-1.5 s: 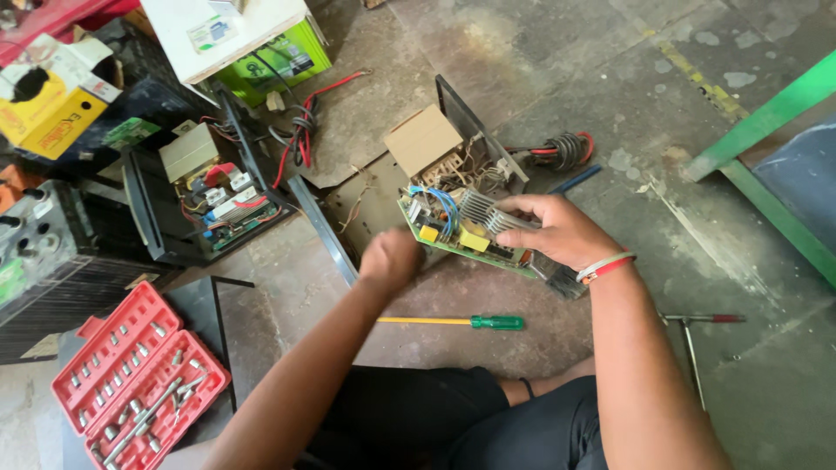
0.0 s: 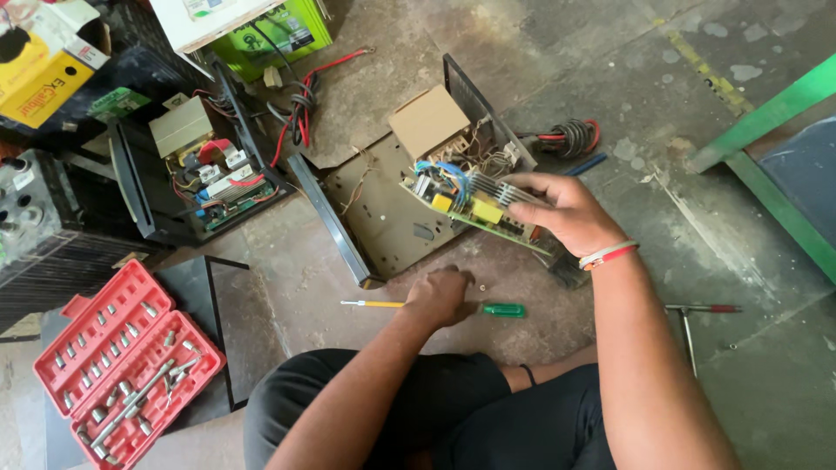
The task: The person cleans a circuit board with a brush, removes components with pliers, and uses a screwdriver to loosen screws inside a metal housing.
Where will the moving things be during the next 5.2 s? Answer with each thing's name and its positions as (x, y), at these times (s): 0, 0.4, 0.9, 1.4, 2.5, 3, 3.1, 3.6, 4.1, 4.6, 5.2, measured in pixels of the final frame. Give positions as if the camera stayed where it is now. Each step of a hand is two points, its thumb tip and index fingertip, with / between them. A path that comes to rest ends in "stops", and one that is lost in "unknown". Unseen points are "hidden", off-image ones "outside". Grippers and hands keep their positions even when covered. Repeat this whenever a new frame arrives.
green circuit board with heat sinks: (481, 209) (459, 215) (410, 258) (419, 259) (410, 249) (420, 255) (422, 254) (421, 255) (406, 251) stops
flat dark strip: hidden hidden hidden hidden (487, 201) (531, 216) (537, 210) (544, 212) stops
left hand: (477, 306)/(473, 280) (408, 283)/(398, 280) (378, 229)/(373, 214) (381, 218)/(381, 203) (382, 210)/(383, 195) (397, 220)/(391, 211) (403, 229)/(393, 224) (408, 223)/(396, 219) (406, 190)/(400, 160) (377, 189)/(368, 170) (368, 192)/(361, 170)
right hand: (513, 209)/(501, 184) (499, 223)/(490, 194) (442, 293)/(436, 261) (445, 300)/(438, 270) (479, 201)/(484, 195) (537, 209)/(543, 207) (544, 203)/(553, 201) (452, 271)/(457, 228) (440, 216)/(452, 209) (474, 228)/(478, 220) (450, 277)/(452, 253)

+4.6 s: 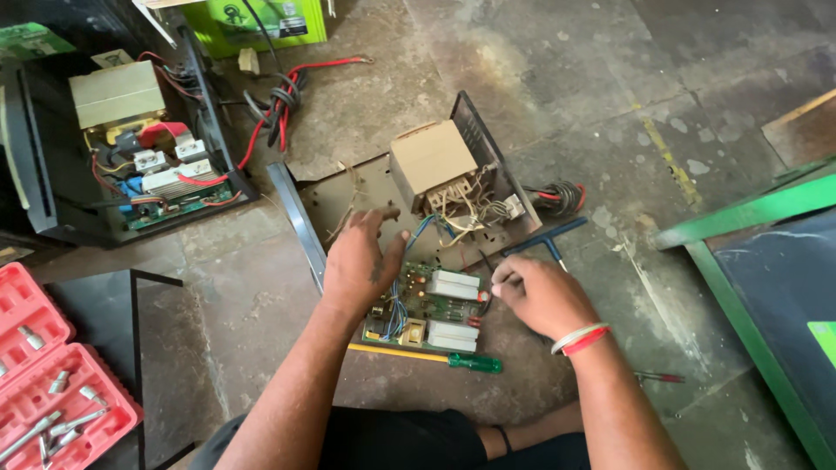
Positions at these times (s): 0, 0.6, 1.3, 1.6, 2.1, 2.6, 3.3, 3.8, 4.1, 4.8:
green circuit board with heat sinks: (425, 311) (425, 311) (443, 315) (438, 312) (447, 322) (474, 294) (500, 254) stops
open metal housing with transformer: (398, 205) (398, 205) (398, 205) (398, 205) (398, 205) (404, 218) stops
small grey plastic pieces: hidden hidden hidden hidden hidden hidden (405, 277) (419, 296) (428, 308) (450, 338)
left hand: (402, 237)/(392, 213) (388, 237)/(381, 210) (413, 293)/(390, 284) (413, 291)/(389, 286) (367, 219)/(354, 207) (283, 193)/(263, 178) (413, 309)/(413, 290) (445, 352)/(438, 326) (451, 369)/(444, 349) (354, 246)/(331, 237)
right hand: (497, 291)/(500, 282) (458, 336)/(460, 309) (461, 353)/(466, 328) (459, 331)/(454, 320) (485, 348)/(476, 310) (536, 307)/(518, 275) (565, 249)/(539, 236) (564, 250)/(538, 235) (564, 249)/(538, 234) (558, 255)/(533, 240)

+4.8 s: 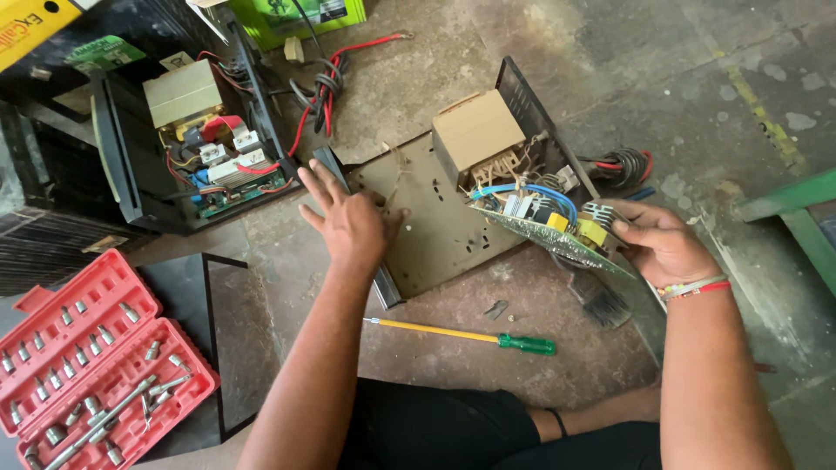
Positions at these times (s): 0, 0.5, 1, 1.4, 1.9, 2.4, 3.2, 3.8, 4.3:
green circuit board with heat sinks: (549, 225) (548, 228) (546, 230) (535, 260) (511, 289) (511, 269) (471, 274) (479, 278) (472, 283)
dark paintbrush: hidden hidden hidden hidden hidden hidden hidden (599, 288) (635, 292)
open metal housing with transformer: (447, 198) (447, 198) (447, 198) (451, 193) (451, 187) (454, 182) (452, 186) (433, 176) (433, 176)
thin wire bundle with white connectors: (396, 180) (338, 136) (305, 160) (309, 152) (305, 146) (308, 142) (306, 136) (377, 164) (377, 164)
left hand: (400, 216)/(377, 207) (359, 189)/(344, 181) (349, 194)/(335, 199) (356, 186)/(310, 162) (365, 185)/(322, 182) (365, 193)/(309, 172) (367, 193)/(333, 181) (451, 314)/(420, 266) (497, 303)/(421, 255)
right hand: (619, 223)/(590, 208) (616, 229)/(590, 212) (612, 234)/(588, 215) (595, 275)/(571, 249) (547, 312)/(532, 277) (576, 290)/(560, 260) (534, 310)/(517, 283) (582, 264)/(588, 243) (598, 271)/(617, 237)

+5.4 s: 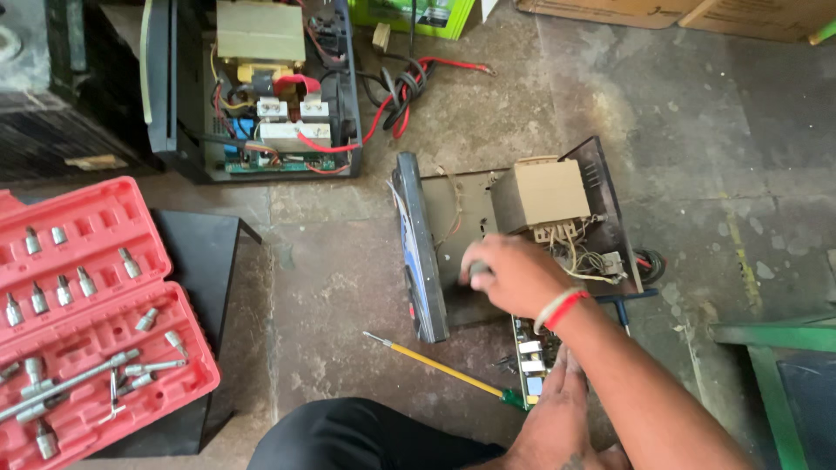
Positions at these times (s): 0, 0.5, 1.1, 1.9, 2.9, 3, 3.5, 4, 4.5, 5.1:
green circuit board with heat sinks: (549, 359) (543, 345) (532, 365) (528, 364) (539, 343) (543, 348) (534, 348) (538, 358) (543, 353) (532, 352)
dark paintbrush: (478, 274) (492, 231) hidden hidden (497, 227) (547, 254) hidden hidden hidden outside
left hand: (624, 441)/(564, 333) (626, 453)/(566, 339) (613, 441)/(606, 365) (610, 434)/(612, 368) (615, 447)/(590, 350) (610, 456)/(571, 344) (581, 431)/(545, 346) (566, 415)/(529, 343) (565, 409)/(531, 338) (550, 400)/(512, 334)
right hand: (473, 285)/(469, 275) (482, 238)/(477, 235) (466, 282)/(467, 281) (467, 275)/(467, 276) (463, 215)/(468, 213) (525, 242)/(528, 235) (600, 397)/(608, 384) (697, 414)/(701, 422) (669, 429)/(672, 442) outside

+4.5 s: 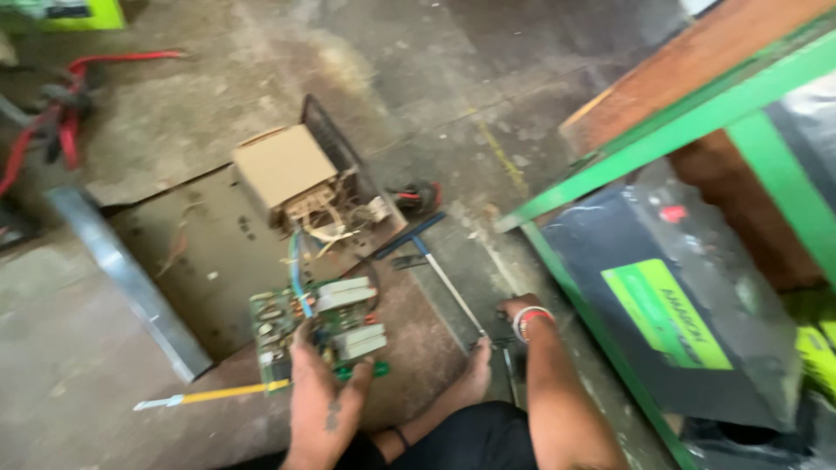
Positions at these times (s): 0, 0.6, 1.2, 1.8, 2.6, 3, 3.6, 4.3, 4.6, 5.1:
green circuit board with heat sinks: (313, 333) (314, 330) (318, 323) (326, 321) (310, 314) (317, 318) (342, 323) (318, 323) (320, 321) (310, 325)
dark paintbrush: hidden (684, 369) (730, 377) (581, 310) (520, 396) (514, 383) (497, 362) (493, 280) (393, 222) (223, 294)
left hand: (363, 366)/(309, 320) (363, 359)/(306, 320) (362, 352)/(307, 310) (352, 333)/(329, 286) (294, 323)/(288, 294) (300, 330)/(287, 299) (244, 301)/(287, 290) (372, 358)/(318, 300) (380, 362)/(325, 302) (386, 361)/(318, 309)
right hand: (498, 304)/(505, 312) (693, 301)/(701, 320) (731, 321)/(737, 345) (557, 302)/(566, 315) (504, 399)/(519, 402) (507, 380)/(520, 380) (489, 332)/(498, 327) (477, 280)/(490, 273) (422, 246)/(407, 224) (220, 310)/(213, 303)

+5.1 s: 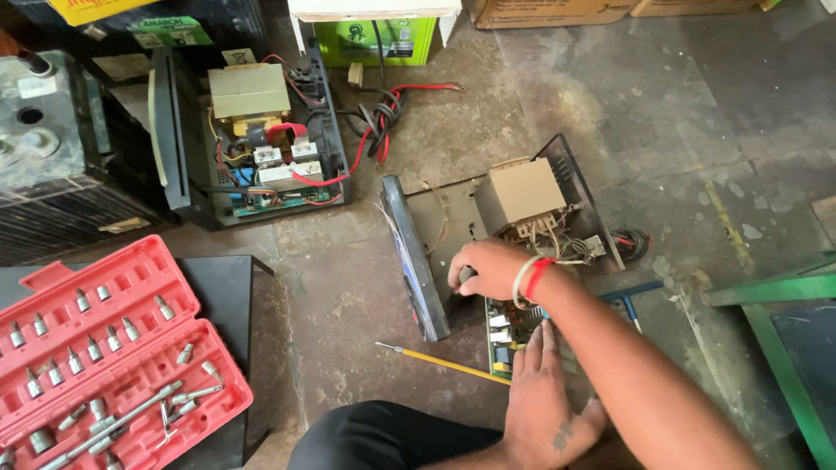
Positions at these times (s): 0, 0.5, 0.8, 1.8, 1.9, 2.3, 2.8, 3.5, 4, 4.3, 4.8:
green circuit board with heat sinks: (522, 337) (509, 345) (498, 344) (512, 338) (507, 334) (505, 332) (497, 327) stops
dark paintbrush: (466, 285) (457, 288) (459, 291) (472, 277) (469, 280) (460, 279) (461, 265) (463, 253) (448, 203) (440, 228) (436, 198)
thin wire bundle with white connectors: (443, 218) (443, 218) (443, 218) (443, 218) (443, 218) (443, 218) (437, 208) (364, 183) (371, 182) (368, 179) (352, 184)
left hand: (597, 399)/(540, 325) (590, 409)/(545, 332) (591, 409)/(537, 334) (573, 417)/(540, 343) (571, 407)/(520, 336) (571, 404)/(511, 329) (461, 241)/(460, 215) (414, 230)/(406, 215) (402, 225)/(400, 208) stops
right hand: (462, 296)/(456, 289) (449, 284)/(447, 271) (456, 278)/(455, 275) (469, 259)/(465, 252) (460, 272)/(456, 272) (457, 267)/(452, 259) (461, 255)/(462, 242) (471, 250)/(465, 243) (460, 202)/(452, 195) (453, 215)/(448, 207) (445, 205)/(445, 194)

